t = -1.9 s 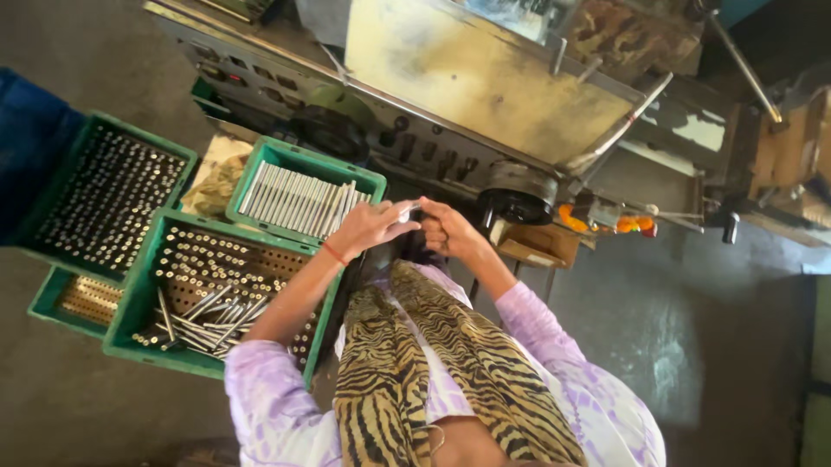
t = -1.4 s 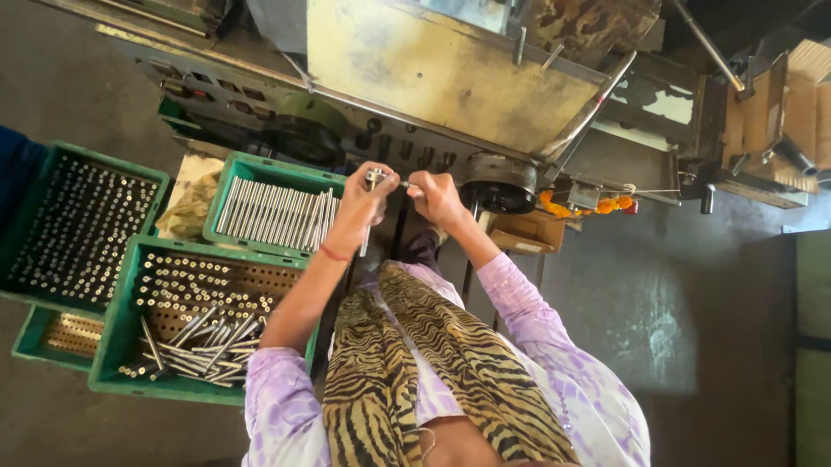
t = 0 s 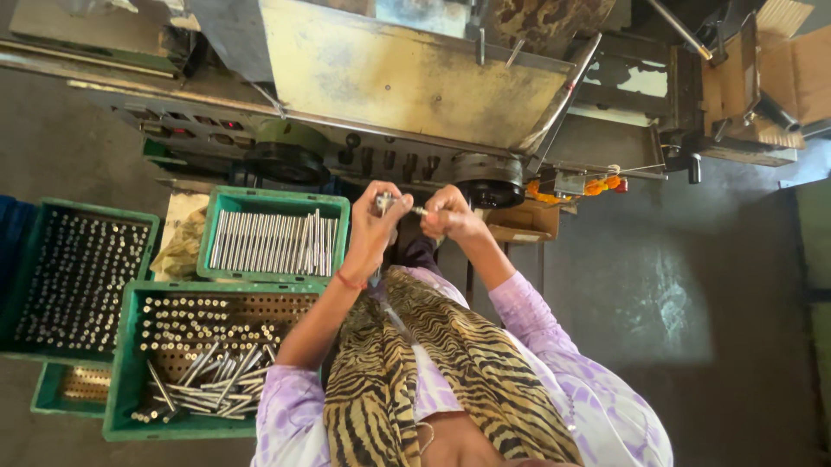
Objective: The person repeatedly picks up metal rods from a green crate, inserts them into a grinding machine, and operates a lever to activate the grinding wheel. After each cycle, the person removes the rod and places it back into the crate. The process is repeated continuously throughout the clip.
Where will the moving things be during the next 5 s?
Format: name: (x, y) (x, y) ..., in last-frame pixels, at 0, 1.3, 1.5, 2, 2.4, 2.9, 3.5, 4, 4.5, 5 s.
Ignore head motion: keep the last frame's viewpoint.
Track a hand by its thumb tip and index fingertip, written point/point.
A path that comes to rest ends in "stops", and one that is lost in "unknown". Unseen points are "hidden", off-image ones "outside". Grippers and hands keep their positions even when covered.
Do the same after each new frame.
steel tailstock lever: (680, 29) outside outside outside outside outside outside outside outside (654, 2)
steel rod: (380, 240) outside outside outside outside outside outside outside outside outside
metal lathe dog clamp: (386, 202) outside outside outside outside outside outside outside outside outside
left hand: (409, 200)/(399, 200) outside outside outside outside outside outside outside outside outside
right hand: (433, 216)/(448, 226) outside outside/(694, 7) outside/(699, 17) outside/(699, 14) outside/(695, 28) outside/(703, 11) outside/(699, 13) outside/(691, 25) (700, 11)/(696, 22)

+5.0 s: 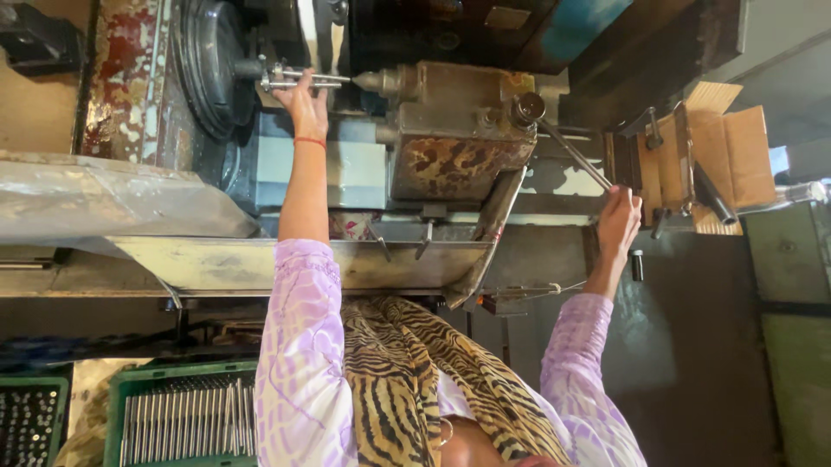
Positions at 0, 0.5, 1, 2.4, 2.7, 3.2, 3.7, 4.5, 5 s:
steel tailstock lever: (576, 156) (589, 164) stops
steel rod: (309, 86) (308, 88) (263, 219) outside outside (210, 460) hidden hidden hidden
metal lathe dog clamp: (267, 82) (268, 82) (262, 204) outside (145, 451) (254, 415) (299, 413) (222, 444) (256, 453)
small dark-handled tightening key: hidden hidden hidden outside outside (278, 456) hidden hidden hidden
left hand: (309, 58)/(271, 53) (303, 59)/(272, 66) (279, 217)/(280, 226) outside outside outside outside outside outside
right hand: (619, 186)/(617, 187) (607, 212)/(633, 201) (520, 308)/(511, 311) outside outside (263, 461)/(266, 444) (306, 450)/(308, 436) outside/(237, 462) (283, 455)/(277, 465)

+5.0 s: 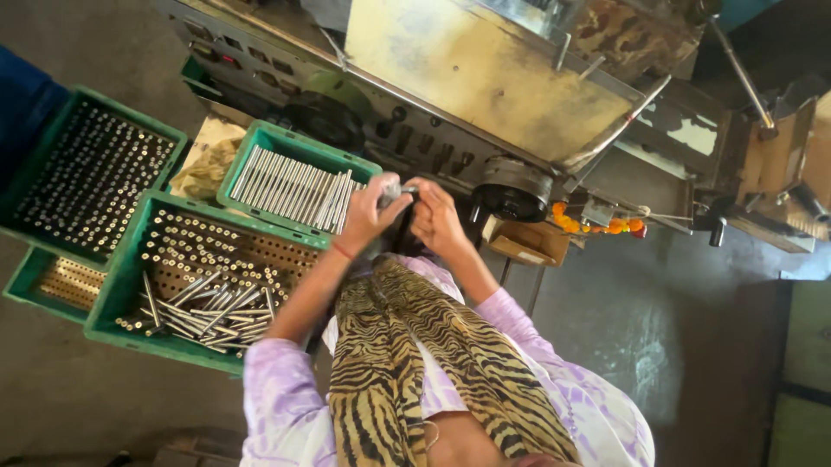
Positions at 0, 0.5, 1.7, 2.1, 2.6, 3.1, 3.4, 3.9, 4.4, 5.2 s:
steel rod: (380, 214) (378, 213) (414, 220) (406, 223) (317, 232) (375, 156) (473, 58) outside outside outside
metal lathe dog clamp: (392, 191) (395, 170) (426, 181) (416, 187) (297, 207) (364, 114) outside outside outside outside
small dark-handled tightening key: hidden (426, 187) (460, 201) (442, 208) (470, 227) (547, 152) (674, 84) hidden hidden hidden
left hand: (409, 200)/(398, 184) (416, 172)/(408, 175) (449, 184)/(438, 183) (434, 190)/(428, 190) (286, 202)/(295, 211) (356, 104)/(357, 124) (497, 6)/(491, 6) outside outside outside
right hand: (428, 185)/(418, 194) (425, 187)/(430, 186) (461, 217)/(478, 219) (444, 219)/(459, 227) (457, 220)/(464, 229) (537, 137)/(543, 154) (668, 68)/(665, 84) (813, 47)/(805, 72) (806, 59)/(783, 90) (805, 65)/(781, 95)

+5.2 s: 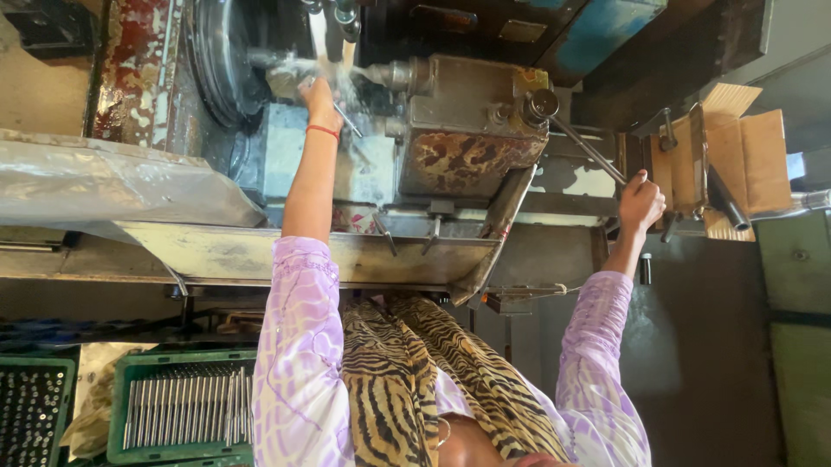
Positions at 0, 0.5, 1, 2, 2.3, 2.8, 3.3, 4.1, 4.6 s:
steel tailstock lever: (588, 150) (589, 151) (585, 155) (590, 149) (586, 155) (592, 156) (587, 171) stops
steel rod: (325, 67) (325, 67) (325, 71) (326, 82) (315, 78) (309, 83) (290, 125) (190, 403) (176, 466)
steel rod: (343, 117) (341, 114) (339, 101) (336, 75) (323, 70) (322, 69) (304, 91) hidden hidden
metal lathe dog clamp: (290, 64) (290, 64) (286, 66) (288, 69) (275, 73) (273, 87) (250, 86) (193, 396) (184, 452)
metal lathe dog clamp: (308, 86) (306, 83) (311, 78) (300, 63) (285, 64) (283, 66) (253, 72) hidden hidden
left hand: (321, 66)/(311, 64) (316, 68)/(306, 55) (320, 60)/(304, 51) (323, 54)/(299, 48) (307, 52)/(278, 48) (298, 55)/(281, 56) (279, 99)/(273, 104) (194, 400)/(192, 422) outside
right hand: (645, 161)/(635, 185) (645, 161)/(634, 183) (638, 171)/(631, 192) (649, 160)/(638, 183) (638, 172)/(629, 192) (620, 198)/(636, 194) (517, 315)/(507, 315) (228, 410)/(231, 416) (177, 455)/(183, 459)

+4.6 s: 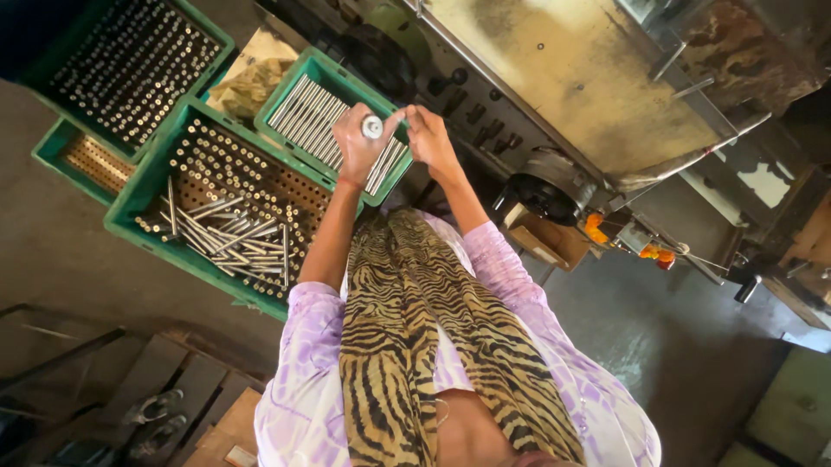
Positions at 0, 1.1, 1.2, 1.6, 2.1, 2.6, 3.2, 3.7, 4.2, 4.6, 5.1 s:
steel rod: hidden hidden hidden (331, 215) (413, 176) (413, 165) (433, 186) (437, 204) (434, 203) (405, 205) (347, 181)
metal lathe dog clamp: (373, 127) (486, 147) (483, 150) (455, 155) (420, 136) (427, 139) (447, 163) (458, 165) (457, 171) (421, 159) (332, 148)
small dark-handled tightening key: hidden (486, 200) (485, 202) hidden hidden hidden (480, 183) (485, 197) (486, 201) (481, 215) (519, 212)
left hand: (393, 107)/(374, 124) (339, 214)/(335, 213) (333, 221)/(332, 223) (336, 204)/(324, 206) (429, 145)/(424, 124) (451, 148)/(443, 136) (472, 174)/(464, 162) (478, 174)/(468, 170) (480, 180)/(470, 177) (417, 154)/(412, 164) (327, 135)/(333, 153)
right hand: (410, 101)/(398, 115) (506, 164)/(507, 159) (503, 167)/(504, 162) (476, 170)/(478, 163) (448, 152)/(448, 141) (479, 151)/(459, 164) (481, 192)/(481, 177) (479, 221)/(507, 216) (485, 215)/(490, 225) (466, 207)/(478, 220) (508, 202)/(515, 213)

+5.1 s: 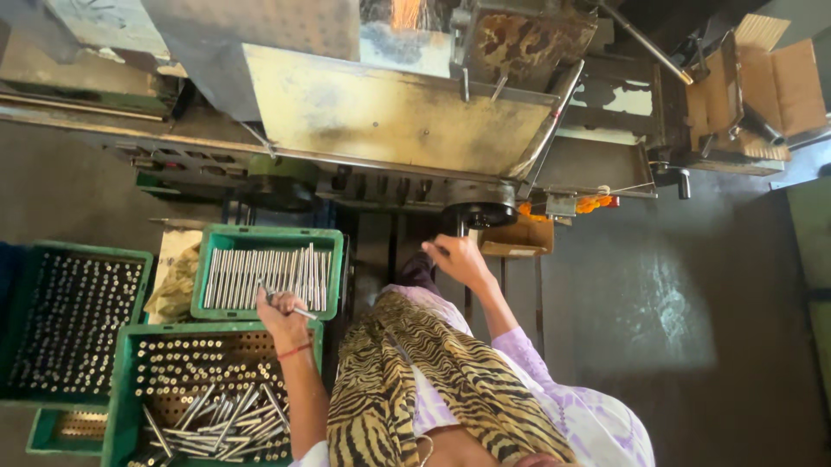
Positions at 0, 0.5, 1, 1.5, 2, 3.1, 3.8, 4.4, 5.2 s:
steel rod: (293, 309) (365, 232) (374, 265) (357, 303) (371, 284) (462, 83) outside outside outside
metal lathe dog clamp: (265, 291) (353, 183) (373, 226) (373, 263) (376, 246) (488, 28) outside outside outside
small dark-handled tightening key: (440, 249) (459, 201) (400, 229) (395, 269) (413, 259) hidden hidden hidden hidden
left hand: (254, 283)/(267, 294) (348, 183)/(349, 188) (384, 222)/(382, 224) (387, 261)/(381, 265) (392, 244)/(388, 246) (497, 35)/(495, 32) outside outside outside
right hand: (425, 247)/(438, 251) (442, 194)/(451, 200) (408, 231)/(408, 226) (398, 277)/(401, 266) (400, 255)/(401, 253) (531, 62)/(550, 77) (680, 41)/(674, 64) (689, 34)/(681, 57) (686, 37)/(680, 58)

